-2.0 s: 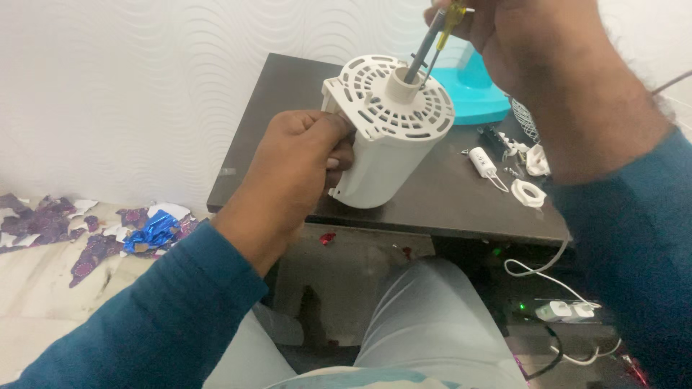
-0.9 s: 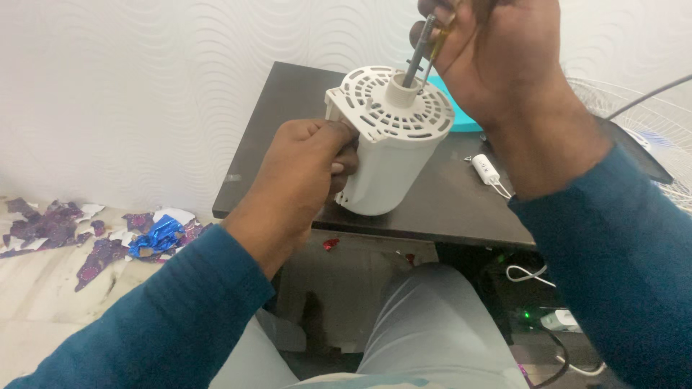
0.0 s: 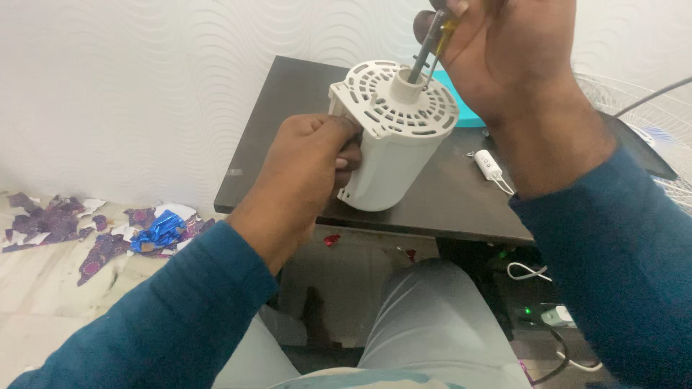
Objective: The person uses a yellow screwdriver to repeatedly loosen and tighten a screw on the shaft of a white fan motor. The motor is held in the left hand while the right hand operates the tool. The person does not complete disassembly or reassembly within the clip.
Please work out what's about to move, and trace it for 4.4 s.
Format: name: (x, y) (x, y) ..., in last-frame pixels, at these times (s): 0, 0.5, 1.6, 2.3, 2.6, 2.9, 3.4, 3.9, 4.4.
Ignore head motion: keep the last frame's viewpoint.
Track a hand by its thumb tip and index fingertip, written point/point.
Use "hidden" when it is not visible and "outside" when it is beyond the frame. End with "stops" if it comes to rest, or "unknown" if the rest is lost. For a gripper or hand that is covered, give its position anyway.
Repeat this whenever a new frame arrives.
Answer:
white fan motor: (389, 135) (385, 133) (382, 124) (372, 107) stops
yellow screwdriver: (443, 40) (438, 39) hidden (411, 121) (415, 124) (416, 124) (417, 124) (417, 126) (416, 129)
left hand: (353, 114)/(353, 155) (349, 113)/(350, 155) (344, 120)/(349, 155) (344, 118)/(362, 144) (343, 123)/(363, 146) (346, 127)/(364, 147) (353, 125)/(363, 156) (354, 128)/(364, 154) (355, 135)/(365, 157)

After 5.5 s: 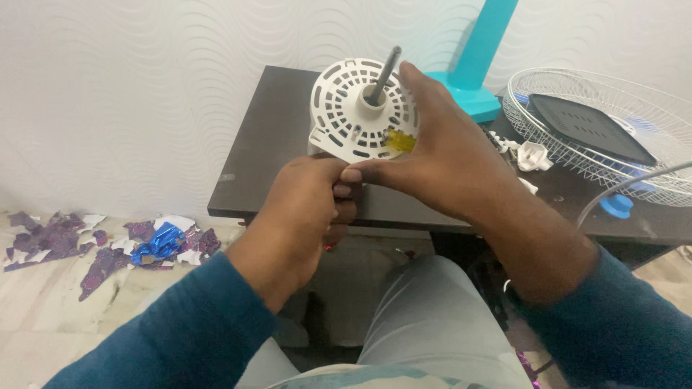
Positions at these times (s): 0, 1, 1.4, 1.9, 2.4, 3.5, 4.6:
white fan motor: (360, 115) (366, 117) (359, 116) (354, 118) (344, 114) (339, 111) (347, 112)
yellow screwdriver: (400, 142) (406, 144) (403, 141) (528, 82) (451, 81) (427, 76) (420, 44)
left hand: (347, 167)/(347, 182) (348, 160)/(362, 178) (349, 167)/(356, 177) (343, 163)/(348, 165) (340, 155)/(342, 161) (337, 153)/(345, 156) (349, 158)/(352, 161)
right hand: (352, 176)/(407, 68) (350, 174)/(401, 78) (355, 178)/(393, 70) (541, 16)/(509, 49) (452, 63)/(449, 74) (419, 79)/(423, 66) (414, 40)/(415, 32)

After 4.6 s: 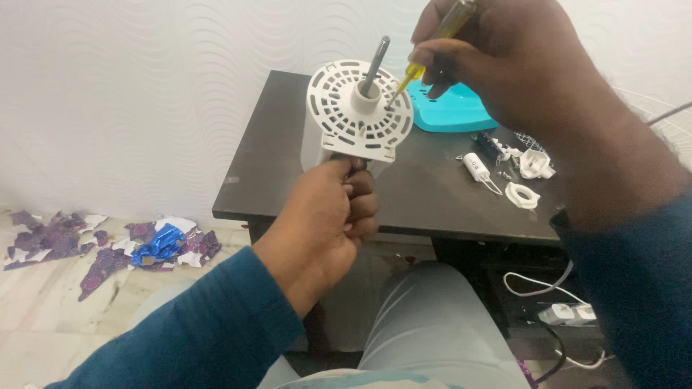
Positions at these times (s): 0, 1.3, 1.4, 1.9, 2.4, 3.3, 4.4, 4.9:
yellow screwdriver: (427, 54) (381, 77) (382, 88) (377, 89) (352, 79) (425, 10) (434, 49) (426, 44)
left hand: (356, 163)/(359, 167) (360, 166)/(362, 168) (362, 168)/(365, 171) (366, 165)/(366, 171) (367, 166)/(368, 174) (360, 165)/(362, 179) (359, 173)/(368, 185) (357, 173)/(371, 181)
right hand: (421, 50)/(423, 43) (386, 84)/(390, 64) (375, 86)/(383, 65) (368, 93)/(380, 74) (342, 59)/(355, 47) outside (451, 18)/(451, 19) (442, 15)/(440, 19)

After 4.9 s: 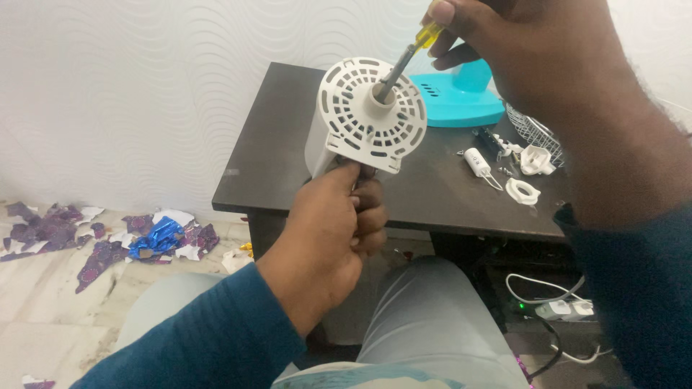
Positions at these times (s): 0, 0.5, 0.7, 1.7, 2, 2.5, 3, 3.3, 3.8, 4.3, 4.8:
white fan motor: (365, 117) (360, 113) (364, 116) (369, 122) (370, 123) (369, 126) (363, 126) (363, 117) (336, 111) stops
yellow screwdriver: (428, 35) (421, 33) (421, 26) (445, 38) (444, 38) (440, 40) (437, 68) (445, 78) (414, 124) (409, 143) (403, 148)
left hand: (355, 168)/(370, 176) (353, 165)/(364, 171) (352, 165)/(360, 177) (361, 173)/(369, 180) (360, 173)/(377, 180) (359, 173)/(366, 183) (351, 169)/(360, 178) (342, 153)/(351, 159) (320, 132)/(327, 144) (315, 132)/(321, 150) (314, 137)/(316, 154)
right hand: (446, 4)/(443, 8) (433, 3)/(442, 20) outside/(443, 16) (455, 17)/(465, 17) (448, 17)/(460, 14) (460, 43)/(451, 17) (444, 67)/(452, 59) (440, 80)/(444, 65) (413, 126)/(417, 124) (406, 148)/(410, 141) (403, 152)/(404, 151)

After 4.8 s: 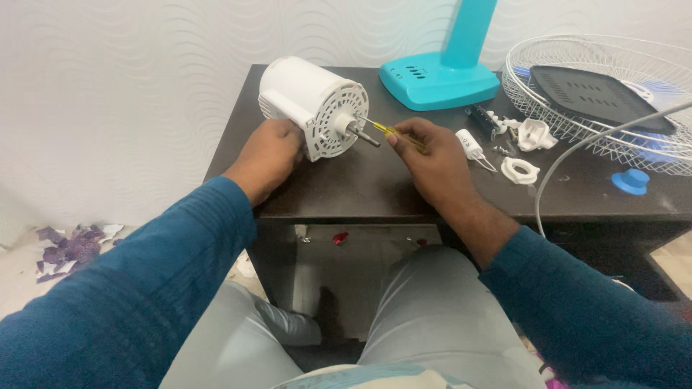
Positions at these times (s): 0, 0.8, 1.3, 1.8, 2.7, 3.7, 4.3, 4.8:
yellow screwdriver: (391, 133) (385, 121) (389, 122) (381, 113) (395, 118) (384, 107) (383, 107) (381, 115)
right hand: (390, 137)/(394, 135) (385, 126)/(391, 119) (388, 116)/(389, 128) (388, 113)/(404, 129) (395, 105)/(399, 126) (383, 109)/(391, 113) (385, 114)/(395, 111) (383, 115)/(390, 129)

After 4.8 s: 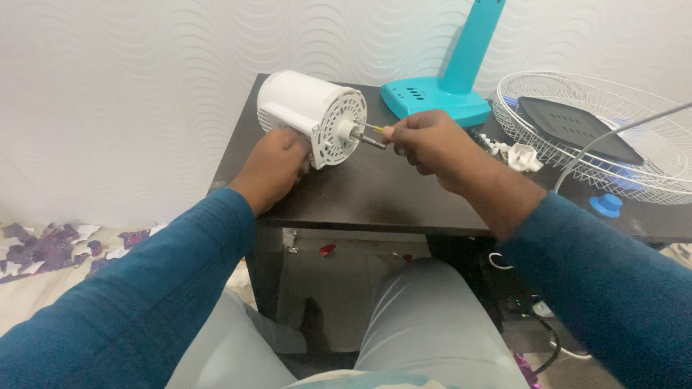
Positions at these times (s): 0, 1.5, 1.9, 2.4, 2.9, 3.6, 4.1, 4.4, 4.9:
white fan motor: (313, 116) (318, 119) (317, 120) (315, 119) (320, 109) (319, 88) stops
yellow screwdriver: (382, 131) (387, 142) (382, 139) (381, 139) (406, 148) hidden hidden hidden hidden
left hand: (307, 139)/(308, 162) (316, 148)/(311, 153) (318, 147)/(313, 153) (317, 147)/(311, 154) (310, 130)/(312, 147) (305, 121)/(311, 139) (311, 131)/(314, 148) (312, 132)/(316, 147) (311, 134)/(319, 140)
right hand: (385, 131)/(390, 144) (383, 148)/(397, 145) (383, 144)/(392, 151) (386, 140)/(391, 151) (404, 155)/(409, 140) (350, 146)/(388, 73) (318, 151)/(347, 45) (319, 153)/(341, 47) (319, 147)/(332, 43)

